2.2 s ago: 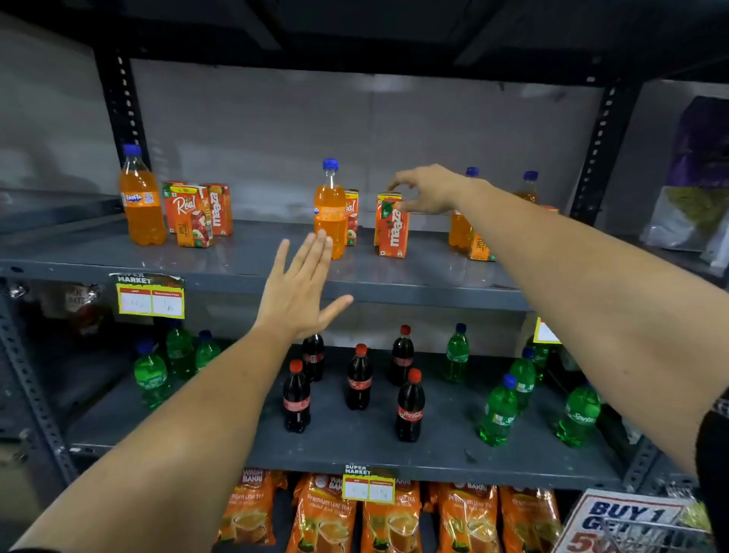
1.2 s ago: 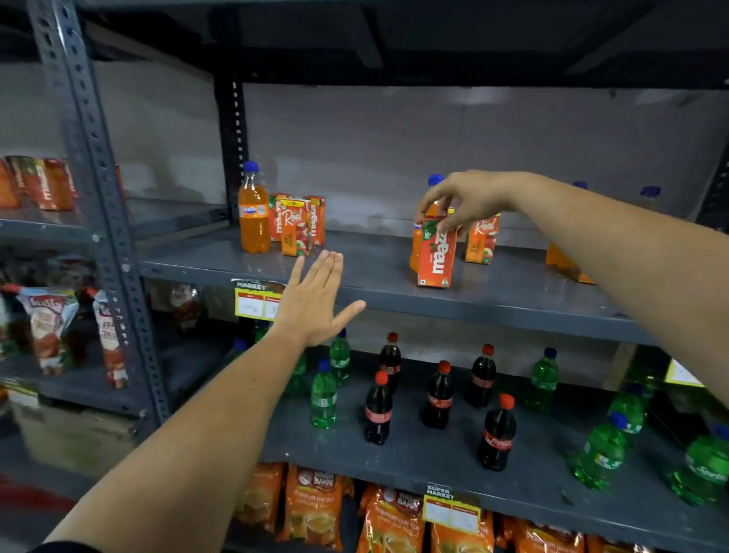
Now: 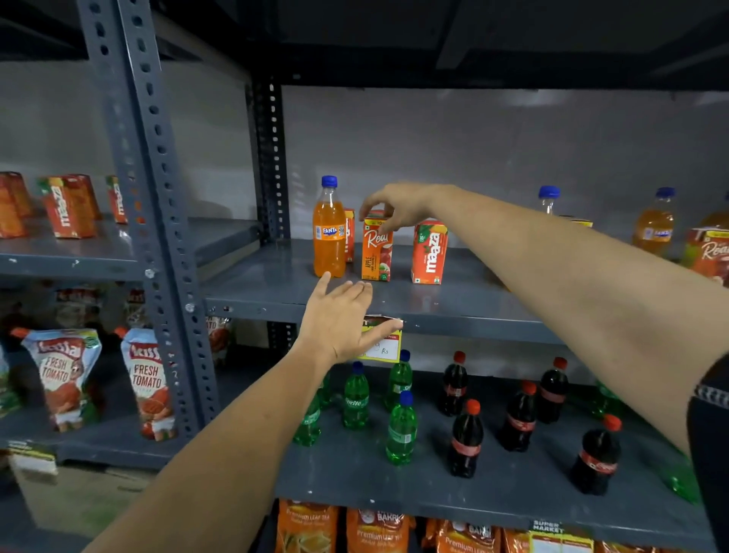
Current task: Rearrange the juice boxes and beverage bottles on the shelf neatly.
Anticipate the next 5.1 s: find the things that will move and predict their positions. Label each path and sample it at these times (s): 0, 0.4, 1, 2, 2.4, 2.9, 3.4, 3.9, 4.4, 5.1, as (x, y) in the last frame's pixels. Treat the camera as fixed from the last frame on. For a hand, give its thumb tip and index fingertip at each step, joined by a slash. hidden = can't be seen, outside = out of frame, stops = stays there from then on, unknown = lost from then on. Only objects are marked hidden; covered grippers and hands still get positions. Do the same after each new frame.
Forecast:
Real apple juice box: (377, 249) (424, 263) (603, 258) (586, 259) stops
orange Fanta bottle: (329, 234) (329, 234) (329, 234) (329, 234) (329, 234) (330, 233) (440, 243) (659, 253) (696, 262) (696, 262)
left hand: (397, 319)/(367, 282) (423, 329)/(381, 293) (581, 324)/(512, 301) (483, 322)/(428, 293) (376, 314)/(336, 284) (335, 320)/(319, 278) (427, 328)/(394, 304) (633, 337)/(571, 311) (695, 329)/(619, 308) (690, 328)/(620, 297)
right hand: (377, 232)/(361, 217) (426, 243)/(405, 225) (612, 235)/(582, 223) (536, 172)/(534, 167) (382, 185)/(386, 174) (326, 188)/(321, 182) (446, 182)/(434, 180) (685, 190)/(663, 188) outside/(724, 197) outside

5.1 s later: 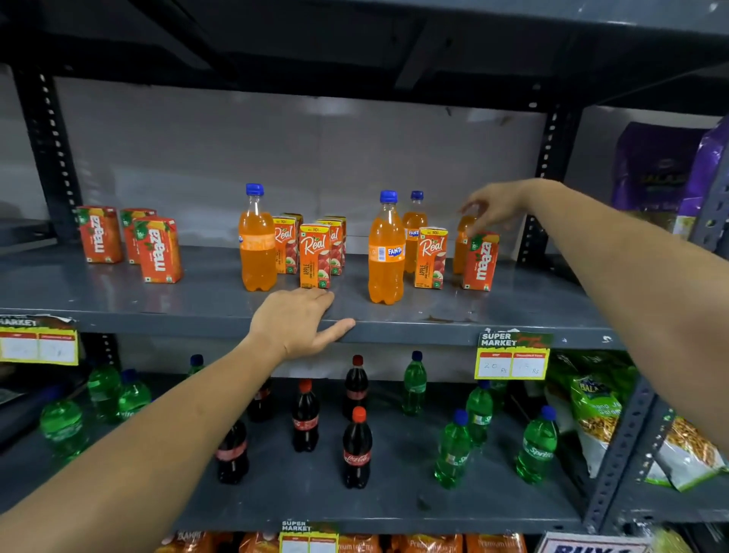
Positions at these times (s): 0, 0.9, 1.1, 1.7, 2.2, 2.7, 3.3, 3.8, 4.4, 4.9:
Maaza juice box: (481, 261) (372, 288) (257, 280) (62, 236) (58, 249) stops
orange Fanta bottle: (257, 244) (257, 244) (257, 244) (257, 244) (257, 244) (257, 244) (256, 247) (313, 266) (513, 254) (509, 252)
left hand: (349, 317)/(332, 291) (209, 334)/(221, 299) (102, 323)/(117, 304) outside/(21, 275) outside/(22, 277) (93, 339)/(129, 288) (224, 335)/(215, 286) (270, 345)/(254, 296) (391, 329)/(360, 285) (394, 325)/(351, 298)
right hand: (467, 234)/(458, 216) (361, 259)/(353, 253) (235, 251)/(236, 245) (34, 214)/(28, 207) (21, 227)/(33, 214) (157, 176)/(173, 167) (246, 201)/(245, 196) (314, 204)/(310, 199) (520, 203)/(511, 199) (515, 210)/(507, 208)

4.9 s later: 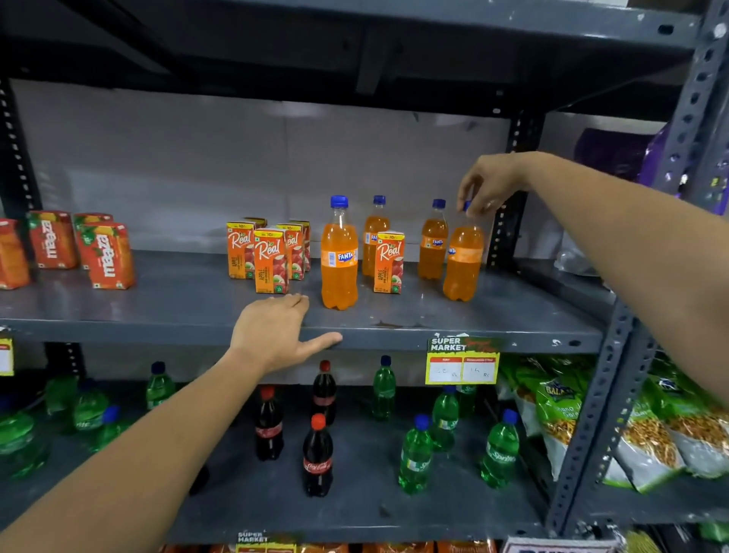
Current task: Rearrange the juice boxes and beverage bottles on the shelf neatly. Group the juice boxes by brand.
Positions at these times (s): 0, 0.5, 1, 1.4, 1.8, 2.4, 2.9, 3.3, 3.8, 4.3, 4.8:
Maaza juice box: (106, 255) (106, 255) (106, 255) (106, 255) (106, 255) (106, 255) (106, 255) (106, 255) (107, 256) (62, 251) (54, 252)
Real apple juice box: (388, 262) (388, 262) (394, 266) (387, 287) (269, 277) (219, 252) (228, 259) stops
left hand: (339, 330)/(305, 304) (334, 333)/(303, 295) (287, 333)/(266, 298) (182, 341)/(187, 302) (126, 345)/(149, 296) (153, 327)/(154, 302) (146, 322)/(152, 292) (6, 257)/outside outside outside outside
right hand: (468, 214)/(461, 212) (400, 227)/(397, 215) (394, 249)/(390, 236) (384, 263)/(377, 251) (261, 251)/(263, 237) (208, 231)/(213, 220) (188, 225)/(211, 209) (120, 248)/(159, 229) (102, 262)/(122, 241) (59, 259)/(72, 237) (52, 257)/(67, 238)

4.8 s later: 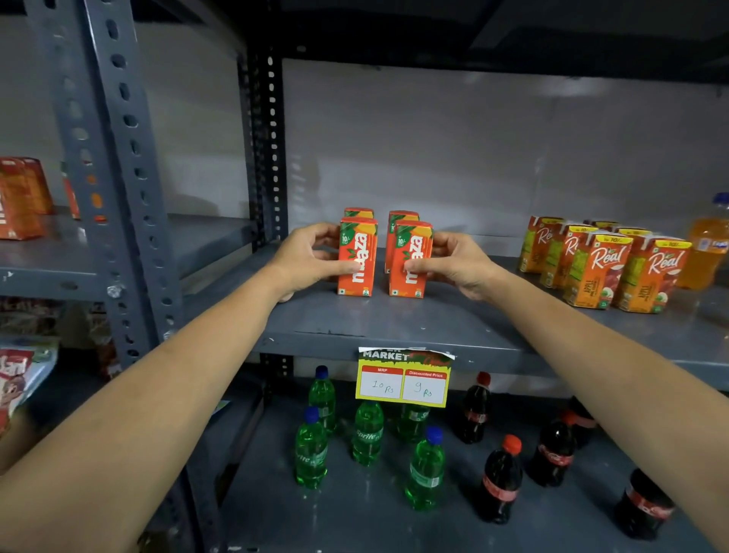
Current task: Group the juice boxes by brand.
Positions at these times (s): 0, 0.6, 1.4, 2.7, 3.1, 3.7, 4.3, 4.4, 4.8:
Real apple juice box: (598, 270) (598, 270) (598, 270) (598, 270) (578, 272) (597, 272) (599, 272) (600, 272) (605, 271)
left hand: (358, 269)/(349, 235) (363, 278)/(347, 241) (609, 280)/(548, 252) (561, 253)/(538, 247) (565, 266)/(555, 252) (587, 240)/(573, 243) (619, 290)/(575, 267) (621, 291)/(576, 268) (708, 305)/(657, 292)
right hand: (406, 265)/(411, 242) (406, 268)/(410, 249) (654, 282)/(673, 248) (673, 253)/(668, 247) (671, 253)/(666, 250) (651, 279)/(652, 256) (651, 280)/(650, 257) (651, 281)/(651, 258) (723, 312)/(715, 294)

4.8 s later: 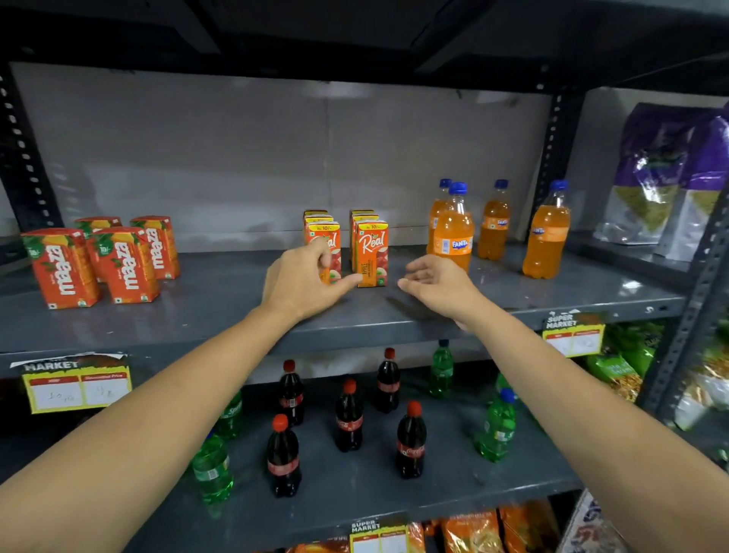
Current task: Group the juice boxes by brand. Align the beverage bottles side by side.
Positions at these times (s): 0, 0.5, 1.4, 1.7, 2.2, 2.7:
orange Fanta bottle: (453, 242) (453, 242) (473, 236) (478, 236) (474, 236) (471, 236)
orange Fanta bottle: (548, 235) (548, 235) (526, 235) stops
left hand: (362, 276)/(324, 270) (463, 265)/(426, 233) (486, 253)/(455, 217) (489, 253)/(459, 216) (486, 253)/(458, 219) (481, 259)/(454, 226)
right hand: (397, 280)/(406, 265) (560, 241)/(575, 237) (534, 247)/(518, 222) (533, 247)/(517, 221) (532, 245)/(518, 222) (536, 245)/(522, 226)

